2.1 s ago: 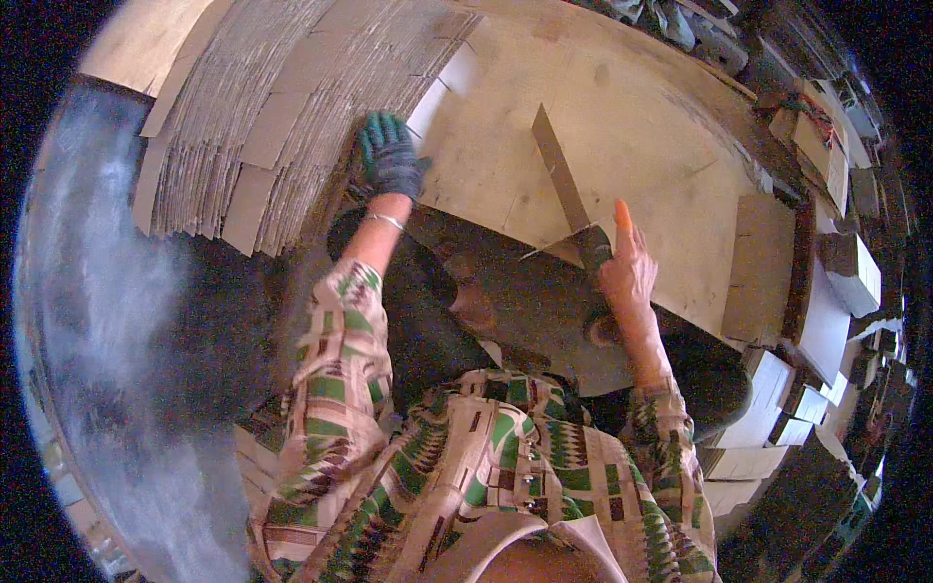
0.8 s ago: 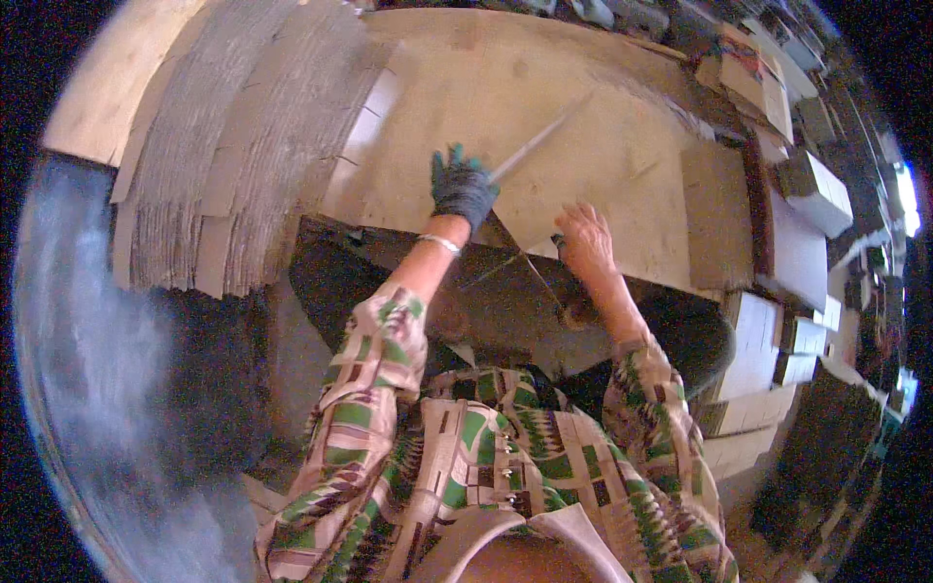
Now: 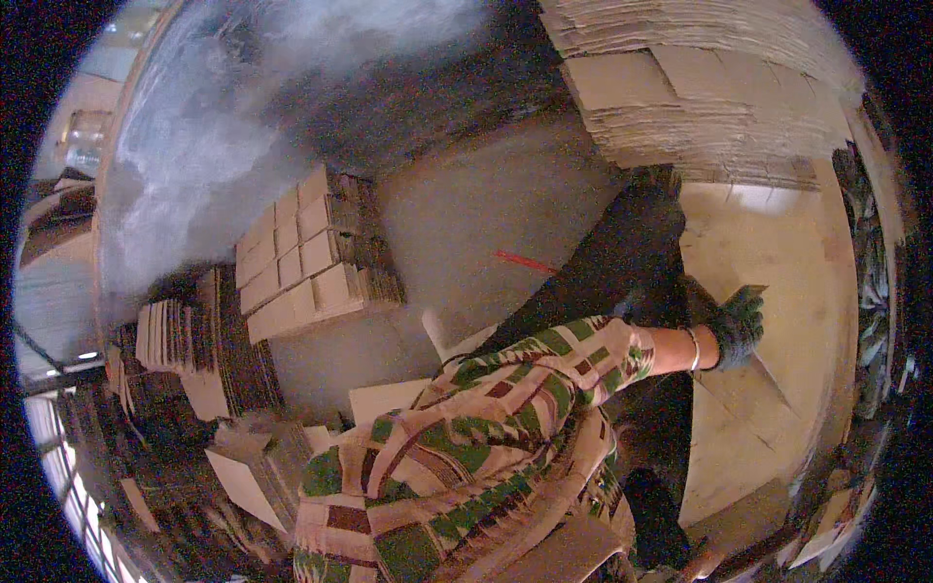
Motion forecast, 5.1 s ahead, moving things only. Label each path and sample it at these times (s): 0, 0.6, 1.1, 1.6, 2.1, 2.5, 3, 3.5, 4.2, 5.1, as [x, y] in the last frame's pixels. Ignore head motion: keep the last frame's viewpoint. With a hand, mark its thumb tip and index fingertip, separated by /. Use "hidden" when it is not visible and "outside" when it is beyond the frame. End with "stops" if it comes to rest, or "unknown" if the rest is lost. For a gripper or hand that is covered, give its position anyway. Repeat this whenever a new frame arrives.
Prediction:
short slotted cardboard strip: [716, 365] [716, 365] [716, 365] [716, 365] [716, 365] [708, 341] [705, 341] [739, 407] stops
long slotted cardboard strip: hidden hidden hidden [714, 384] [708, 397] [696, 378] [686, 386] [705, 393] [701, 385] [697, 384]
long slotted cardboard strip: [751, 357] [748, 358] [718, 288] [718, 288] [712, 298] [699, 301] [711, 325] [740, 342] stops
short slotted cardboard strip: hidden hidden hidden [786, 447] [764, 407] [771, 397] [763, 398] [755, 410] stops
short slotted cardboard strip: hidden hidden hidden hidden hidden hidden hidden hidden [756, 387] [739, 367]
left hand: [747, 347]/[750, 330] [751, 361]/[756, 334] [732, 381]/[746, 354] [715, 399]/[719, 387] [743, 400]/[747, 381] [748, 352]/[741, 346] [745, 346]/[739, 344] [731, 376]/[753, 344] [680, 364]/[676, 358] [684, 366]/[682, 361]
right hand: [722, 470]/[735, 479] [717, 477]/[728, 481] [731, 482]/[762, 494] [714, 465]/[762, 469] [695, 436]/[741, 427] [702, 430]/[746, 424] [707, 434]/[750, 417] [710, 513]/[734, 524] [685, 440]/[738, 433] [680, 416]/[727, 398]

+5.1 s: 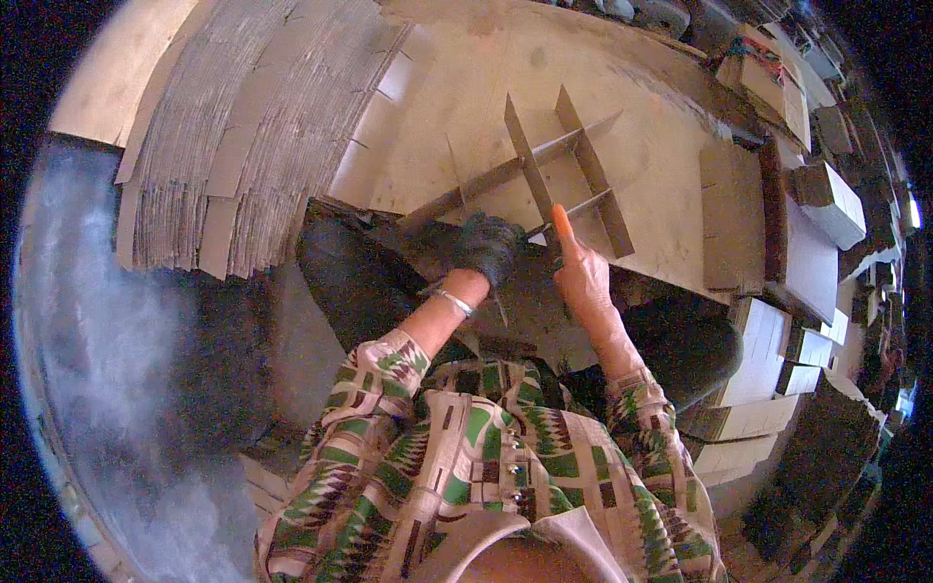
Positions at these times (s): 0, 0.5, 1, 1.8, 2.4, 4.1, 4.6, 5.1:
short slotted cardboard strip: [474, 226] [474, 226] [465, 259] hidden hidden hidden hidden hidden
short slotted cardboard strip: hidden hidden hidden hidden hidden [473, 158] [463, 139] [471, 172]
long slotted cardboard strip: hidden hidden hidden hidden hidden [549, 175] [560, 177] [562, 202]
left hand: [513, 239]/[512, 237] [511, 166]/[501, 164] [510, 165]/[505, 160] [405, 121]/[401, 114] [328, 138]/[294, 112] [413, 176]/[378, 146] [350, 160]/[344, 157] [348, 156]/[338, 163]
right hand: [565, 259]/[559, 202] [561, 259]/[552, 203] [555, 259]/[547, 205] [519, 205]/[515, 194] [636, 232]/[655, 207] [555, 231]/[551, 176] [523, 198]/[515, 148] [528, 230]/[518, 176]

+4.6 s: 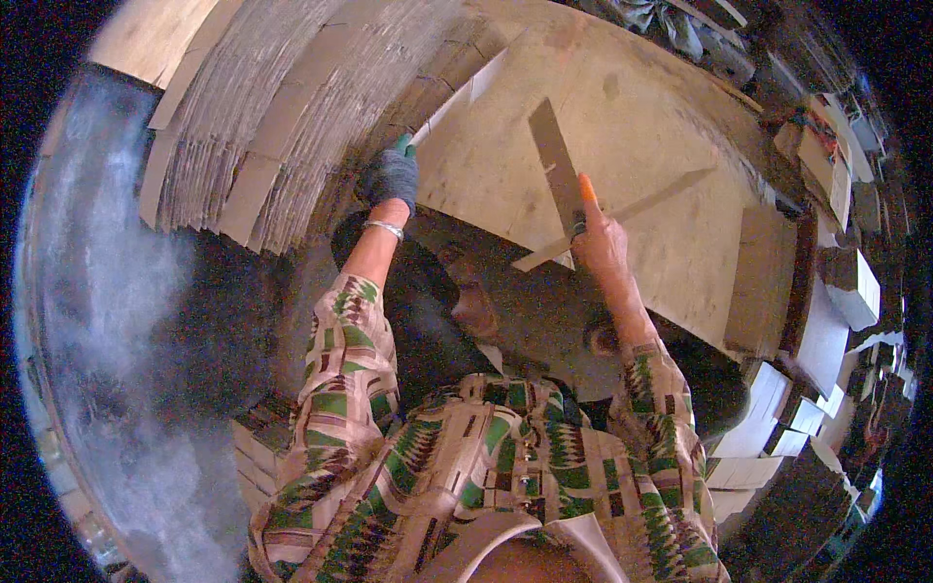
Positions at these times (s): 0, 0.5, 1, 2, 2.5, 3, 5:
short slotted cardboard strip: [561, 175] [562, 207] [544, 167] [575, 294] [555, 257] stops
long slotted cardboard strip: [620, 216] [616, 239] [600, 209] [609, 248] [583, 252] [607, 235] [623, 250]
long slotted cardboard strip: [445, 105] [446, 108] [492, 171] [576, 187] [573, 185] [571, 179] [564, 184]
short slotted cardboard strip: hidden hidden hidden hidden hidden [800, 226] [650, 200]
left hand: [412, 151]/[405, 146] [410, 146]/[397, 150] [463, 173]/[468, 164] [550, 196]/[543, 192] [561, 206]/[554, 176] [628, 234]/[617, 206] [607, 179]/[596, 162]
right hand: [581, 228]/[585, 178] [580, 260]/[583, 207] [570, 238]/[572, 176] [604, 271]/[597, 250] [723, 285]/[749, 266] [752, 293]/[768, 275] [647, 267]/[658, 220]

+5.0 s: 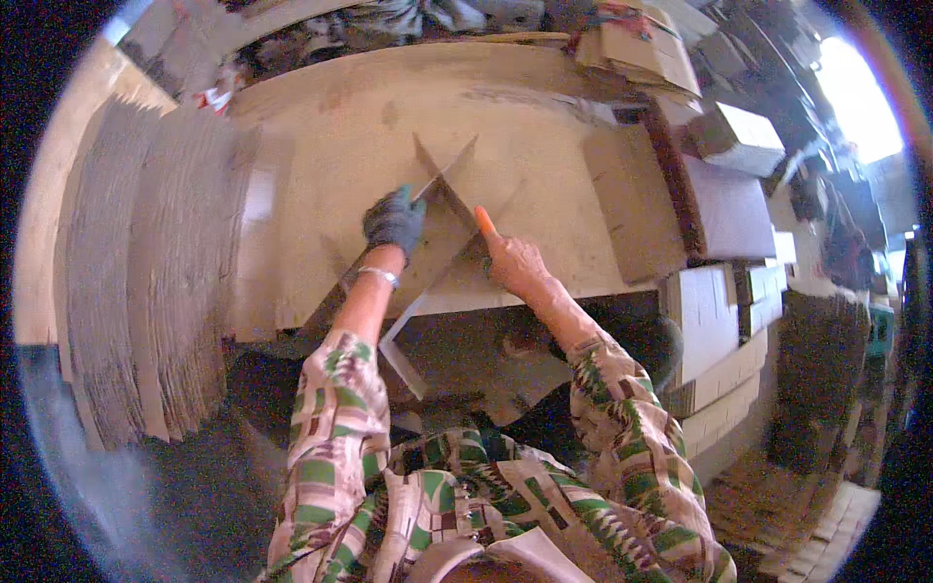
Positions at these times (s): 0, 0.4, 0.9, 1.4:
long slotted cardboard strip: [452, 265] [452, 265] [429, 282] [434, 282]
short slotted cardboard strip: hidden hidden [640, 154] [413, 231]
left hand: [423, 202]/[408, 191] [416, 275]/[394, 244] [419, 299]/[410, 295] [422, 294]/[421, 295]
right hand: [504, 259]/[491, 210] [650, 236]/[659, 222] [650, 228]/[660, 204] [471, 296]/[448, 246]

